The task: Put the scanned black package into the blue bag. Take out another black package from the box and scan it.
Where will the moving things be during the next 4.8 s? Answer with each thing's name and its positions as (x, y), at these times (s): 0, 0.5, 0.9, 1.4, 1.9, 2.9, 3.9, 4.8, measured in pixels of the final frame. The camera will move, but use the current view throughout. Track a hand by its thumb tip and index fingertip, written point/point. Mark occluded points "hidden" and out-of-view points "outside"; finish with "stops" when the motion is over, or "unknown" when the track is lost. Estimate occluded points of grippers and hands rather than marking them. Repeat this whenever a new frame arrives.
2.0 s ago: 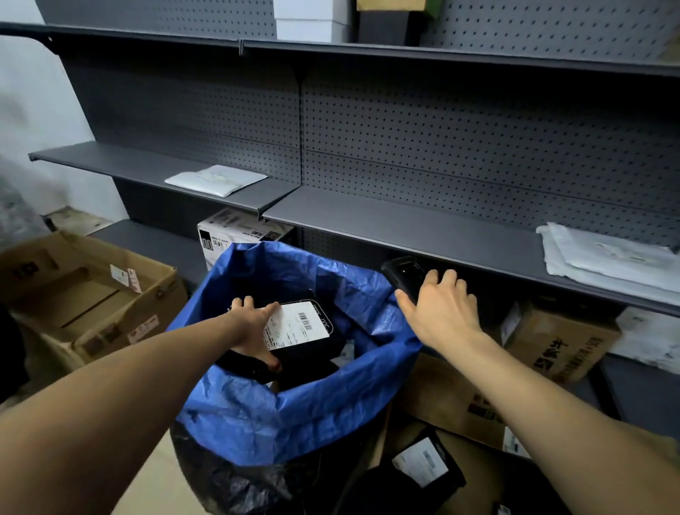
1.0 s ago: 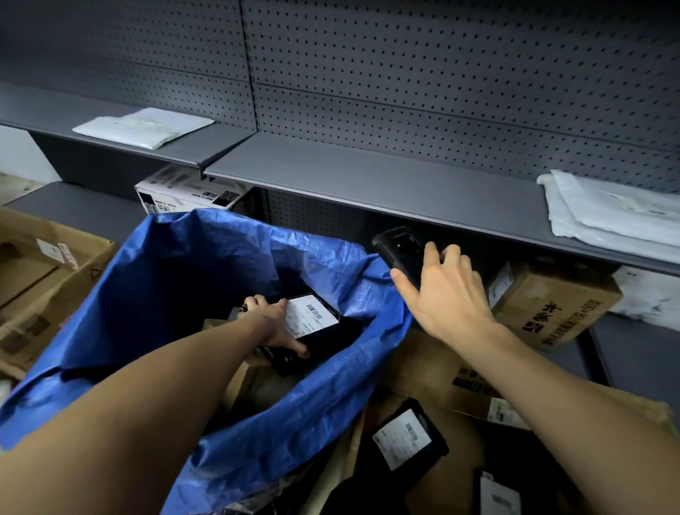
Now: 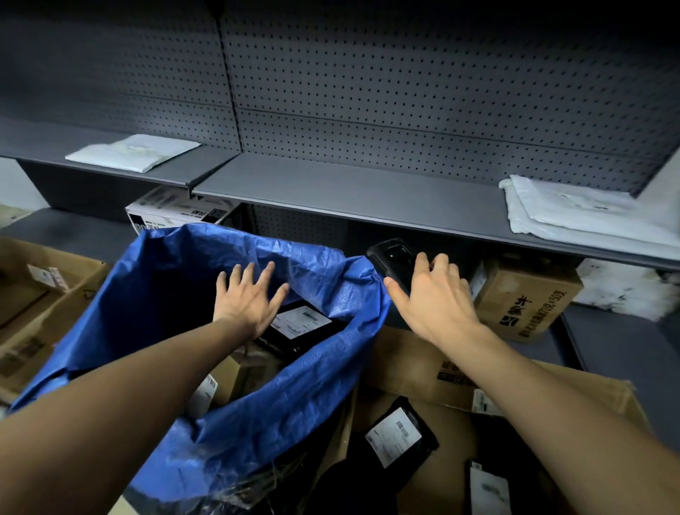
black handheld scanner: (395, 264) (506, 286) (567, 322) (529, 372) (501, 394) (496, 416) (500, 409) (571, 379)
black plastic package with white label: (395, 442) (395, 442) (395, 442) (395, 442) (395, 442) (403, 436) (416, 450) (464, 371)
left hand: (285, 285)/(268, 260) (407, 285)/(394, 251) (476, 329)/(462, 293) (440, 381)/(426, 354) (425, 408)/(409, 383) (416, 464)/(381, 416) (417, 487)/(394, 428) (450, 404)/(456, 340)
right hand: (389, 276)/(427, 256) (499, 301)/(541, 284) (560, 331)/(599, 325) (525, 380)/(552, 372) (497, 403)/(520, 395) (493, 425)/(510, 414) (498, 418)/(513, 406) (568, 388)/(586, 378)

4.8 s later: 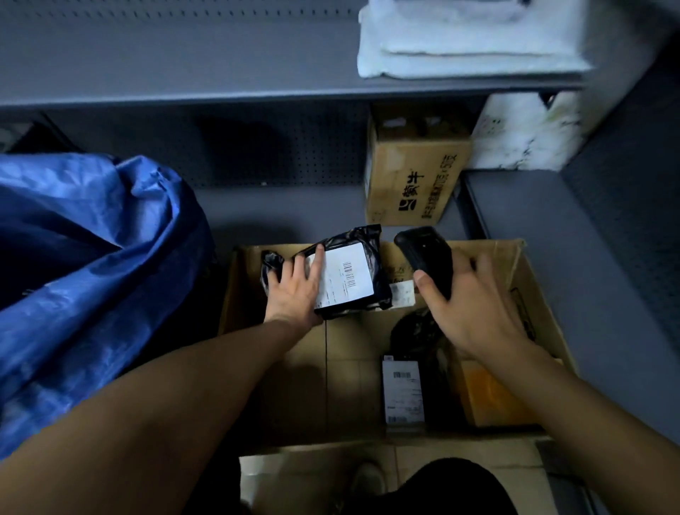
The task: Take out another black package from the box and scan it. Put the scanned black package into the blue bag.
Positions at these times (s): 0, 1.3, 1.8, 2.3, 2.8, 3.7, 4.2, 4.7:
black handheld scanner: (428, 257) (476, 307) (475, 157) (404, 65) (56, 3) outside outside outside
black plastic package with white label: (335, 276) (296, 131) (297, 127) (199, 126) (16, 136) (39, 269) (46, 263) (67, 245)
left hand: (323, 317)/(314, 243) (261, 196)/(243, 33) (277, 200)/(218, 29) (127, 217)/(31, 35) outside outside outside outside
right hand: (419, 270)/(449, 251) (442, 205)/(441, 287) (459, 149)/(493, 224) (378, 102)/(508, 42) (13, 49)/outside outside outside outside/(21, 130)

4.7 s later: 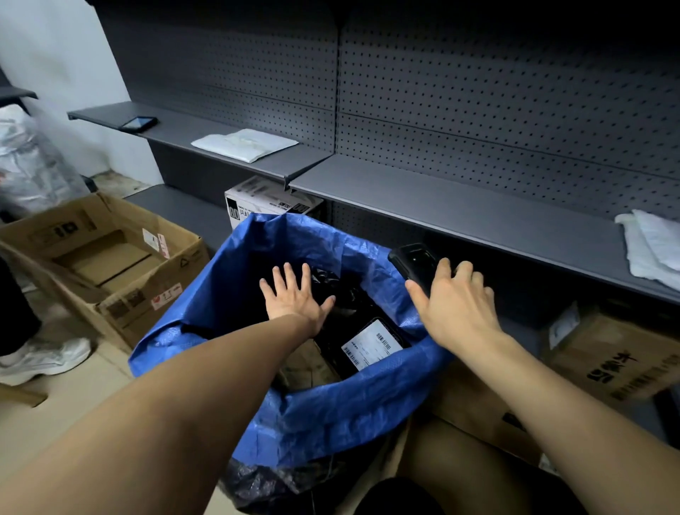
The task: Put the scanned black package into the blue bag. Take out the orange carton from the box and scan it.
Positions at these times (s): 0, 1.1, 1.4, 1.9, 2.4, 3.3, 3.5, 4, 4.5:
black handheld scanner: (415, 267) outside outside outside outside outside outside outside outside
left hand: (333, 293)/(303, 261) (586, 385)/(558, 336) (641, 453)/(611, 398) outside outside outside outside outside outside
right hand: (411, 279)/(452, 260) outside outside outside outside outside outside outside outside

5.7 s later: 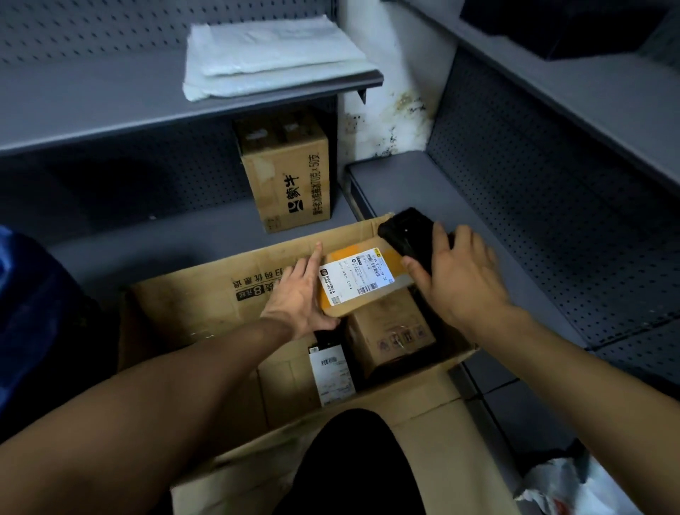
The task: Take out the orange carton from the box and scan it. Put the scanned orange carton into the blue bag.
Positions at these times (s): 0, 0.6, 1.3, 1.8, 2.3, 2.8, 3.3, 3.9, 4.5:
black handheld scanner: (411, 236) (255, 211) (137, 266) (132, 277) (110, 167) outside outside outside outside
flat orange carton: (359, 276) (181, 228) (12, 196) outside outside outside outside outside outside
left hand: (339, 324)/(315, 240) (179, 295)/(114, 167) (23, 288)/outside (3, 287)/outside outside outside outside outside outside
right hand: (410, 255)/(444, 221) (249, 241)/(302, 172) (129, 307)/(193, 192) (125, 319)/(183, 197) (92, 212)/(190, 122) outside outside outside outside

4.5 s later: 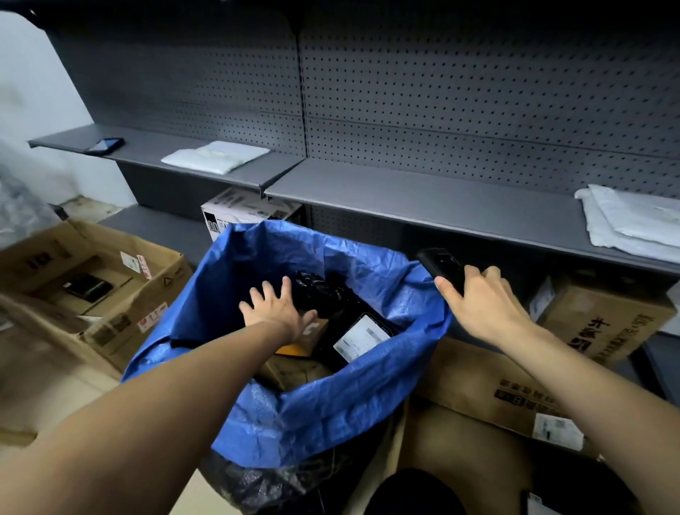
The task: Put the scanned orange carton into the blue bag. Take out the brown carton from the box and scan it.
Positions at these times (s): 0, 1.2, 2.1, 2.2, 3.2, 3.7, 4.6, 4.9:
black handheld scanner: (443, 267) outside outside outside outside outside outside outside
left hand: (316, 309)/(284, 275) (532, 322)/(503, 283) (672, 450)/(645, 402) (666, 462)/(643, 416) outside outside outside outside
right hand: (442, 280)/(470, 284) outside outside outside outside outside outside outside

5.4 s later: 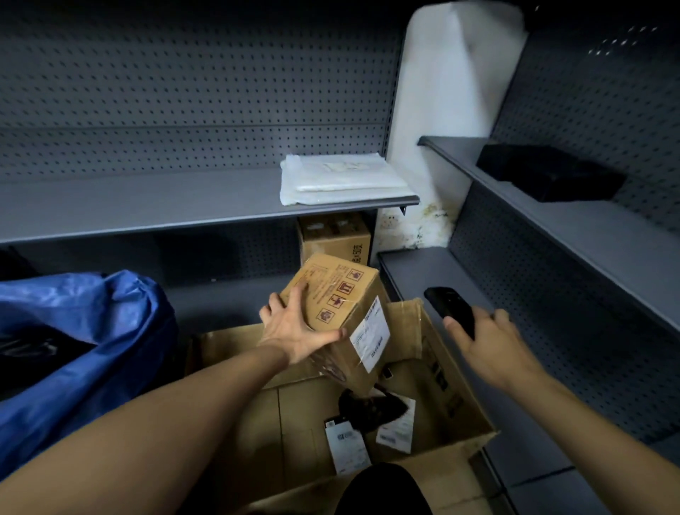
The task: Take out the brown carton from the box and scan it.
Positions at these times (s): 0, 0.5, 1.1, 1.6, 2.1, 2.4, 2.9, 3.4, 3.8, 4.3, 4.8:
black handheld scanner: (450, 308) (423, 310) (395, 327) (411, 349) (411, 364) (410, 366) (410, 361) (391, 286) (321, 218) (41, 156) (11, 204)
brown printed carton: (340, 321) (278, 308) (264, 293) (261, 295) (261, 297) (259, 296) (255, 294) (207, 276) outside outside outside
left hand: (345, 331)/(305, 282) (272, 295)/(231, 266) (248, 267)/(212, 244) (243, 269)/(207, 246) (244, 268)/(209, 247) (243, 267)/(208, 245) (239, 267)/(205, 243) (211, 244)/(169, 211) outside outside outside
right hand: (448, 316)/(468, 315) (422, 321)/(442, 299) (399, 342)/(407, 295) (394, 329)/(402, 361) (393, 339)/(408, 370) (393, 340)/(404, 368) (394, 334)/(402, 365) (390, 298)/(415, 280) (315, 232)/(357, 210) (20, 177)/(112, 142) outside/(75, 185)

